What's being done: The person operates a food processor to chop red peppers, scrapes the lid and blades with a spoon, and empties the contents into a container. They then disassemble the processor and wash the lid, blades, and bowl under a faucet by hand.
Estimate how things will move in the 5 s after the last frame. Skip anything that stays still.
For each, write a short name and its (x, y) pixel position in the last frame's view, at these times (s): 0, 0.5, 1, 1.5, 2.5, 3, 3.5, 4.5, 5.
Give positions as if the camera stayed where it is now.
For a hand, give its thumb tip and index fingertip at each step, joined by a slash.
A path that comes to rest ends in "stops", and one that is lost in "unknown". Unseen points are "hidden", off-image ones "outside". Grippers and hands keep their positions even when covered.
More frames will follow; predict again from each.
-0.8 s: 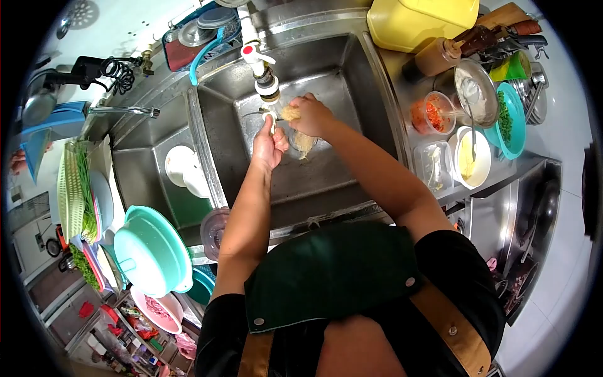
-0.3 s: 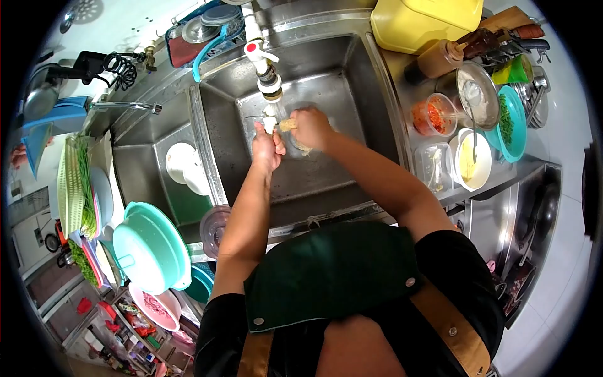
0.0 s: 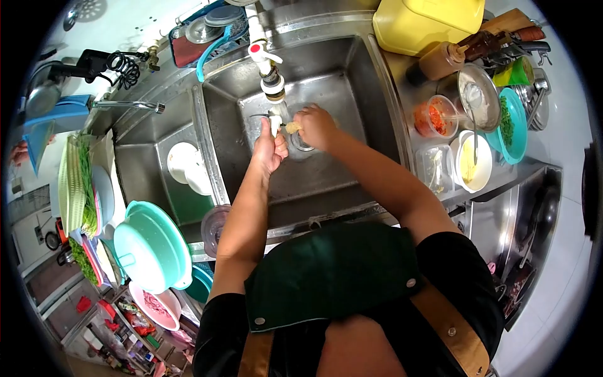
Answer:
tan fibrous dish scrubber: (296, 131) (297, 130) (301, 122) (290, 121) (283, 123) (323, 118) (314, 111) (300, 100) (190, 26)
left hand: (265, 120)/(280, 132) (271, 126)/(282, 135) (259, 127)/(272, 137) (259, 124)/(272, 135) (256, 121)/(280, 133) (274, 116)/(282, 119) (286, 132)/(276, 126) (285, 125)/(275, 122) (278, 125)/(280, 130)
right hand: (299, 127)/(298, 121) (293, 114)/(297, 112) (293, 112)/(294, 103) (286, 109)/(288, 103) (285, 131)/(286, 129) (327, 108)/(331, 103) (311, 108)/(312, 104) (293, 98)/(288, 91) (266, 60)/(265, 42)

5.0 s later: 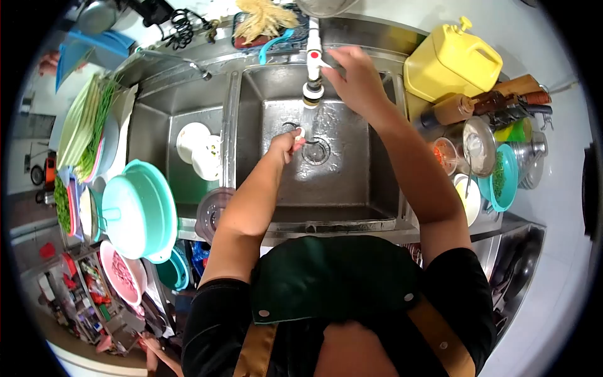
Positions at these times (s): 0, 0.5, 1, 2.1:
white food processor blade assembly: (298, 135) (286, 139) (305, 158) (341, 144)
translucent purple food processor lid: (220, 215) (220, 215) (220, 215) (244, 203)
left hand: (300, 131)/(300, 136) (296, 144)/(294, 148) (263, 176)/(252, 161) (251, 203)/(245, 196)
right hand: (325, 67)/(328, 52) (323, 117)/(321, 113) (302, 158)/(305, 167) (343, 150)/(353, 156)

